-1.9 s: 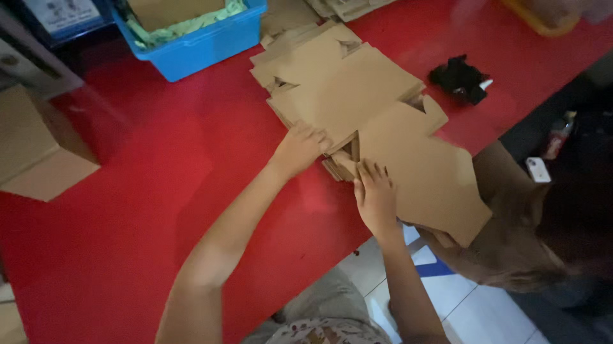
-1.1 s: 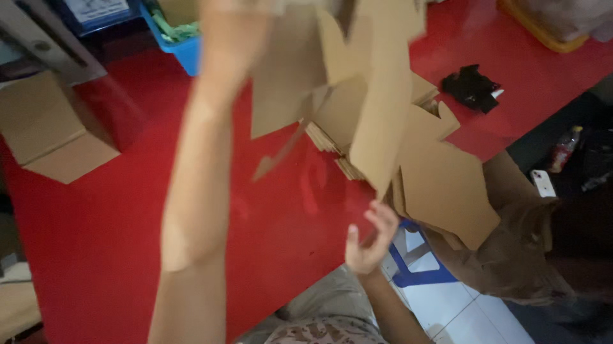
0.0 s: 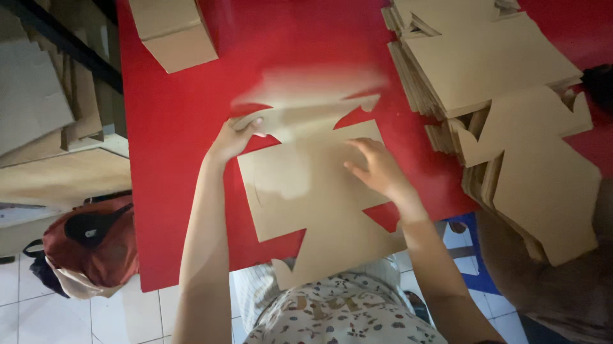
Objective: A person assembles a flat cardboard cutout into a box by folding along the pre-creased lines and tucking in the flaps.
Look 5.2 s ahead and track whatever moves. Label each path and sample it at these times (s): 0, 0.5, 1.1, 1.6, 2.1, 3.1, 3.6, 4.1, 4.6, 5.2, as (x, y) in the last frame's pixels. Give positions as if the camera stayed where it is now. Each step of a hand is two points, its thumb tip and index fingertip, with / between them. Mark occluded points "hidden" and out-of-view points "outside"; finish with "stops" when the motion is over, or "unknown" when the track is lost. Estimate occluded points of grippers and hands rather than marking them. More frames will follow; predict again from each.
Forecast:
brown cardboard box cutout: (311, 172) (325, 190) (328, 197) (318, 200) (316, 163) (264, 162) (262, 172) (254, 176) (263, 176) (313, 167)
left hand: (264, 126)/(270, 120) (235, 161)/(284, 160) (319, 146)/(322, 124) (305, 144)/(312, 127) (327, 252)/(342, 231) (159, 200)/(146, 184) (193, 229)/(189, 212) (163, 245)/(147, 231) (195, 239)/(180, 218) (277, 175)/(269, 164)
right hand: (344, 170)/(346, 146) (326, 177)/(320, 153) (373, 165)/(355, 158) (388, 245)/(386, 246) (417, 158)/(397, 151) (409, 149)/(417, 128) (316, 156)/(344, 127) (385, 129)/(384, 116) (301, 179)/(294, 155) (324, 181)/(318, 165)

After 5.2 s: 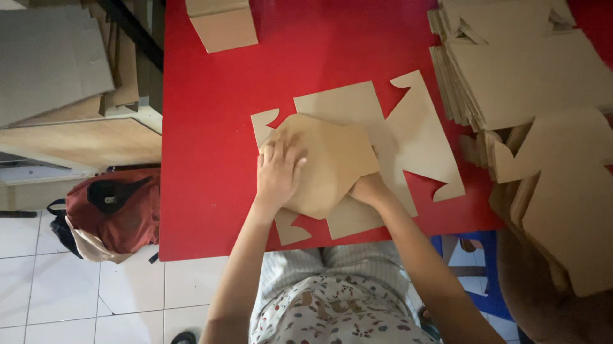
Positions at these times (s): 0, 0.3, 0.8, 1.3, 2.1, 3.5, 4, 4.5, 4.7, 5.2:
brown cardboard box cutout: (340, 162) (342, 161) (337, 159) (325, 171) (306, 174) (326, 168) (273, 172) (281, 179) (287, 184) (278, 177)
left hand: (305, 165)/(298, 153) (311, 170)/(305, 140) (265, 170)/(258, 147) (233, 188)/(221, 163) (181, 217)/(151, 182) (276, 223)/(237, 179) (197, 225)/(149, 213) (330, 253)/(317, 215) (325, 257)/(329, 196) (313, 200)/(321, 195)
right hand: (349, 178)/(344, 161) (358, 177)/(357, 158) (309, 148)/(322, 137) (239, 188)/(222, 155) (315, 189)/(316, 163) (298, 180)/(300, 186) (343, 251)/(341, 198) (360, 242)/(340, 223) (367, 215)/(352, 190) (349, 175)/(364, 133)

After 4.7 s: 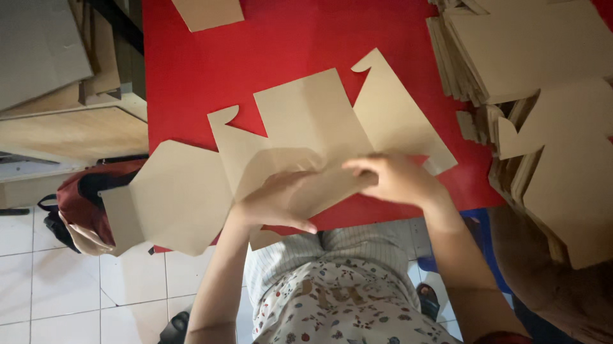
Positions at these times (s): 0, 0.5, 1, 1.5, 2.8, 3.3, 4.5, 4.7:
brown cardboard box cutout: (278, 167) (268, 161) (257, 162) (260, 159) (257, 165) (258, 162) (249, 152) (251, 137)
left hand: (321, 240)/(323, 178) (306, 182)/(314, 177) (312, 163)/(303, 130) (313, 154)/(304, 120) (325, 182)/(300, 174) (268, 175)/(252, 141) (329, 166)/(348, 150) (333, 159)/(340, 149)
right hand: (362, 195)/(346, 170) (343, 155)/(357, 111) (324, 127)/(320, 99) (310, 138)/(315, 109) (323, 172)/(324, 157) (285, 221)/(301, 170) (389, 148)/(412, 125) (377, 157)/(376, 137)

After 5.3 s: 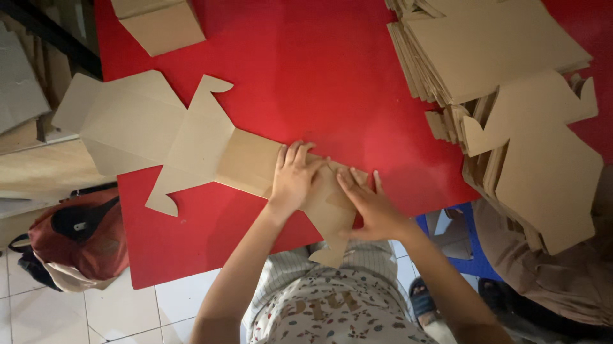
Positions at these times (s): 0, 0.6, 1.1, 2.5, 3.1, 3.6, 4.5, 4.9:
brown cardboard box cutout: (222, 155) (215, 166) (218, 167) (217, 188) (249, 186) (257, 181) (261, 182) (263, 181)
left hand: (320, 180)/(326, 168) (325, 177)/(336, 154) (326, 187)/(347, 166) (343, 196)/(349, 171) (317, 210)/(302, 172) (264, 262)/(271, 218) (251, 217)/(234, 201) (239, 196)/(229, 172)
right hand: (338, 241)/(336, 180) (362, 221)/(347, 193) (356, 230)/(353, 220) (350, 191)/(354, 172) (372, 155)/(365, 118) (287, 203)/(269, 190) (260, 220)/(263, 214) (254, 212)/(251, 207)

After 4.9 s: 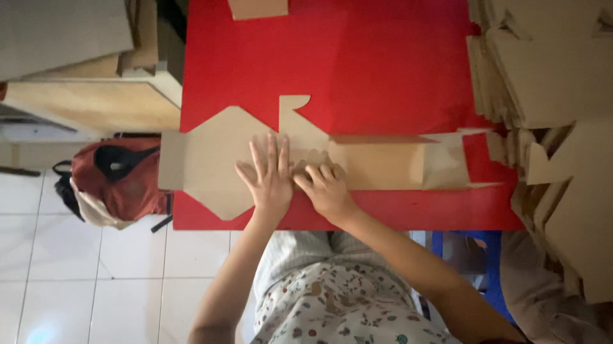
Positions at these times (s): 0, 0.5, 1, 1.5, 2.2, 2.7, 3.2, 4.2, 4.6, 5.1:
brown cardboard box cutout: (316, 161) (311, 163) (308, 159) (311, 163) (309, 165) (319, 127) (334, 117) (311, 101) (310, 104) (310, 107)
left hand: (291, 170)/(288, 144) (292, 125)/(287, 97) (293, 121)/(291, 107) (312, 185)/(302, 145) (307, 188)/(302, 153) (288, 183)/(287, 159) (325, 206)/(312, 177) (293, 182)/(276, 156) (260, 147)/(234, 129) (255, 142)/(214, 107)
right hand: (299, 189)/(300, 183) (310, 188)/(289, 178) (307, 188)/(289, 178) (312, 188)/(318, 165) (320, 181)/(310, 148) (348, 147)/(336, 118) (345, 177)/(329, 168) (279, 157)/(269, 129) (278, 161)/(272, 130) (279, 162)/(283, 133)

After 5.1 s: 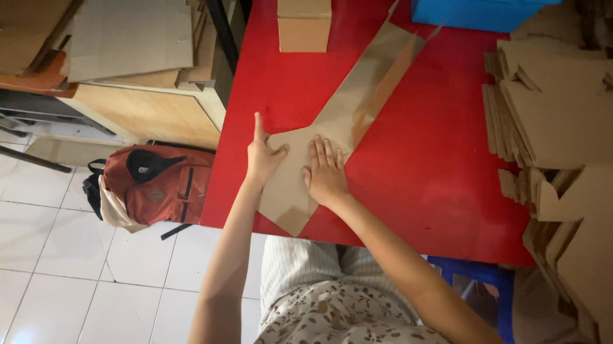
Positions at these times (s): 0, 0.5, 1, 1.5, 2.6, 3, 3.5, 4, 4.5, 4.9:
brown cardboard box cutout: (340, 129) (341, 125) (340, 125) (336, 122) (337, 125) (341, 119) (322, 115) (332, 104) (335, 127) (323, 142)
left hand: (287, 154)/(256, 119) (299, 181)/(306, 144) (317, 177)/(309, 144) (282, 173)/(281, 159) (296, 221)/(309, 200) (328, 234)/(309, 189) (203, 188)/(210, 181) (349, 136)/(350, 111) (376, 153)/(378, 155) (379, 165)/(380, 171)
right hand: (306, 175)/(312, 149) (303, 186)/(311, 148) (308, 186)/(311, 140) (298, 165)/(300, 141) (322, 226)/(317, 207) (337, 212)/(336, 192) (333, 181)/(331, 178) (462, 126)/(506, 101) (403, 165)/(407, 161) (416, 167)/(418, 166)

